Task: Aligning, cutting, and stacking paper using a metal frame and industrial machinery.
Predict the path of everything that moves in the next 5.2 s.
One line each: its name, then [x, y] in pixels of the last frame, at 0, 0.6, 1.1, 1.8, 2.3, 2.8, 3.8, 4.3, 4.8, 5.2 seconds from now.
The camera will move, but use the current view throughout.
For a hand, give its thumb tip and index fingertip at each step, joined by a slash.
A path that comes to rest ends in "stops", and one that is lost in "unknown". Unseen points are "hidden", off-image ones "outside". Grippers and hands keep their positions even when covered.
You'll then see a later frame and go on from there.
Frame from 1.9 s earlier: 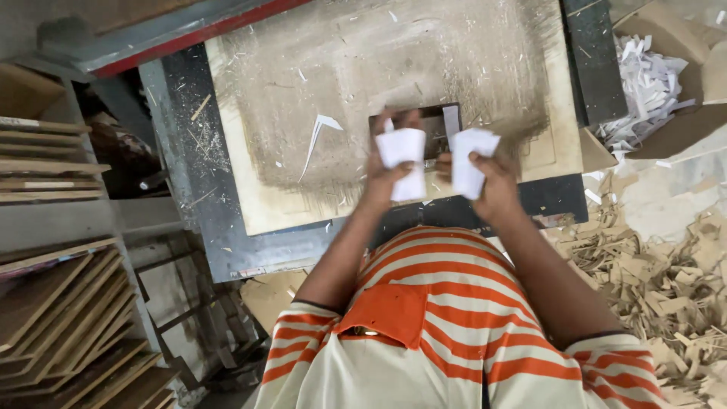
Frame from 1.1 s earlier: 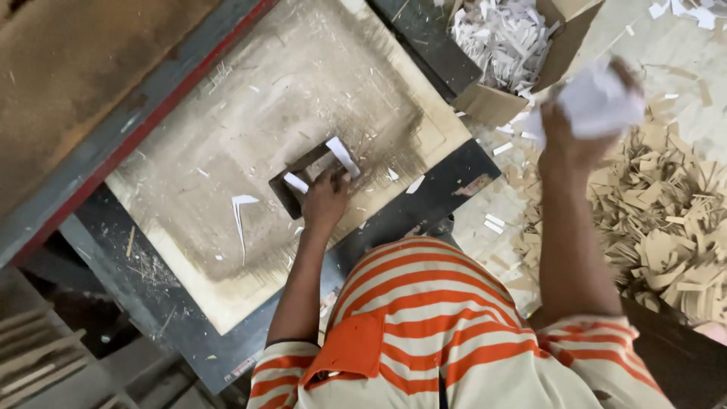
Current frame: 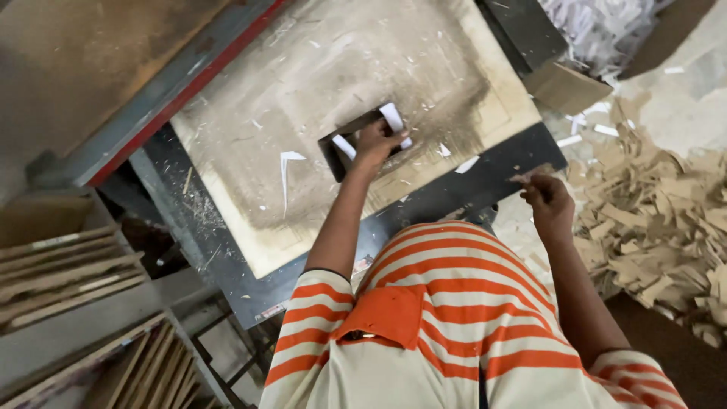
rectangular metal cutting frame: [363, 141] [372, 166] [369, 182] hidden hidden [395, 192] [411, 129] [404, 161] [456, 167] [456, 167]
bunch of white paper offcuts: [393, 120] [407, 152] [402, 168] hidden hidden hidden [407, 151] [387, 178] [427, 184] [559, 201]
left hand: [407, 132]/[402, 124] [407, 152]/[405, 156] [395, 159]/[390, 173] unknown
right hand: [532, 185]/[536, 178] [526, 213]/[523, 203] [526, 208]/[530, 203] [528, 206]/[533, 200] [530, 204]/[535, 199] [522, 205]/[519, 197] [557, 177]/[556, 176] [543, 188]/[549, 182] [533, 214]/[532, 196] [514, 217]/[507, 192]

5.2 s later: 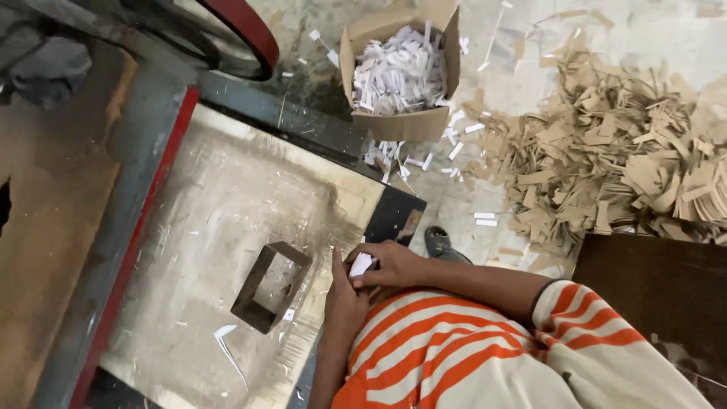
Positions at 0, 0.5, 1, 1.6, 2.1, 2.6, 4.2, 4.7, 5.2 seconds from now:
rectangular metal cutting frame: [271, 286] [271, 286] [271, 286] [271, 286] [271, 286] [260, 223] hidden hidden hidden
bunch of white paper offcuts: [362, 265] [371, 235] hidden hidden hidden hidden hidden hidden hidden
left hand: [363, 279]/[333, 244] [367, 277]/[323, 253] [343, 256]/[335, 247] [360, 232]/[353, 223] [357, 230]/[349, 218] [306, 227]/[289, 217] [453, 250]/[453, 242] [676, 243]/[684, 239] outside
right hand: [356, 283]/[348, 259] [372, 243]/[368, 230] [383, 147]/[379, 132] [383, 224]/[352, 222] [447, 119]/[442, 107] [451, 151]/[451, 138] [601, 287]/[609, 281] [683, 316]/[696, 311] outside

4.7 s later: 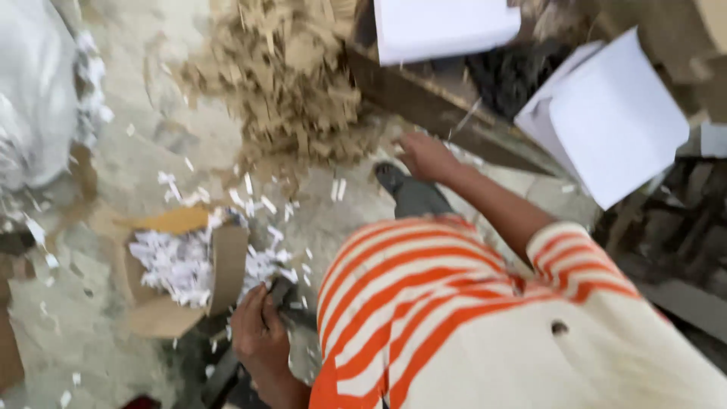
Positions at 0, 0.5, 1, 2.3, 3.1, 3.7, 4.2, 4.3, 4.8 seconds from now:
stack of white paper sheets: [613, 119] [632, 70] [640, 50] [703, 46] outside [726, 30] outside outside outside
left hand: [266, 294]/[263, 287] [308, 214]/[308, 205] [355, 182]/[355, 172] [545, 52]/[533, 63] [544, 16]/[553, 56] [504, 63]/[506, 78] [553, 101]/[530, 31] [560, 96]/[543, 22] [632, 97]/[621, 51]
right hand: [398, 160]/[395, 145] [556, 143]/[583, 120] [573, 121]/[591, 101] [573, 135]/[598, 108] [566, 109]/[625, 65] [666, 107]/[694, 91] outside [723, 110]/outside [682, 131]/outside

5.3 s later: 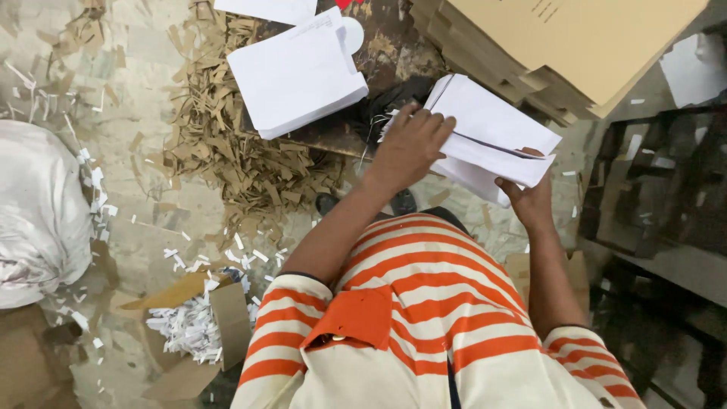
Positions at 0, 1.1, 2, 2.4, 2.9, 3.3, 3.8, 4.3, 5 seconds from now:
stack of white paper sheets: [483, 150] [468, 145] [348, 213] [270, 286] outside outside outside outside outside
left hand: [442, 162]/[451, 130] [398, 137]/[386, 106] [316, 231]/[295, 213] [260, 320]/[245, 317] outside outside outside outside outside
right hand: [496, 183]/[523, 154] [486, 173]/[498, 154] unknown

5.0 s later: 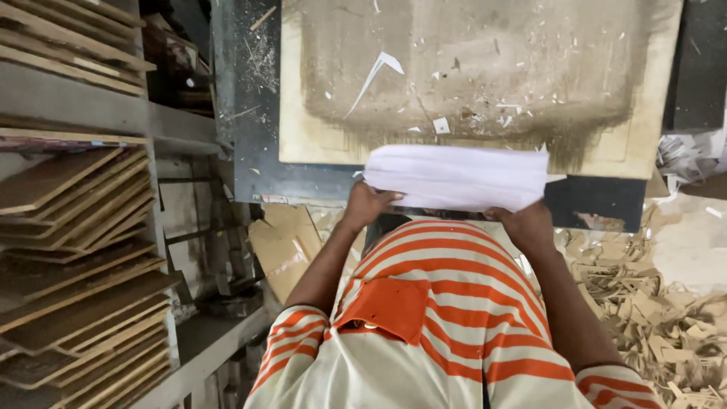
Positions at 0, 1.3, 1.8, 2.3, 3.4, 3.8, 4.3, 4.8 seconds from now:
stack of white paper sheets: [457, 178] [302, 92] [326, 77] [294, 60] stops
left hand: [396, 197]/[389, 187] [280, 113]/[266, 109] [287, 109]/[280, 118] [373, 182]/[376, 177] outside outside outside outside
right hand: [487, 211]/[500, 196] [391, 75]/[407, 62] [476, 242]/[480, 234] [488, 331]/[497, 324] outside outside outside outside

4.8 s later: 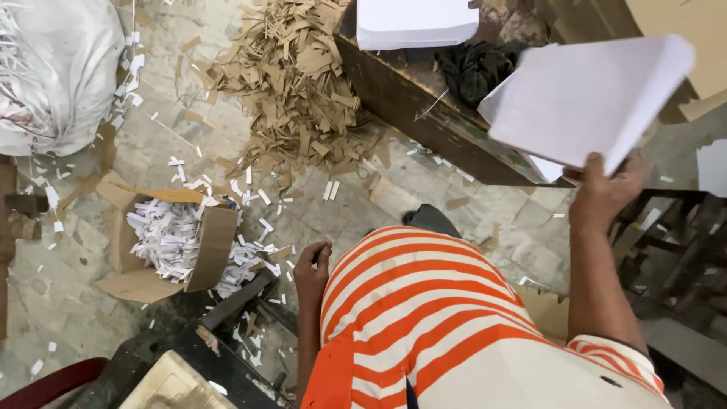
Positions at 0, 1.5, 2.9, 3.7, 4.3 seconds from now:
stack of white paper sheets: [591, 105] [258, 319] outside [211, 357] [220, 344]
left hand: [325, 249]/[325, 243] outside outside outside outside
right hand: [595, 155]/[615, 146] [235, 351]/[208, 313] outside outside outside

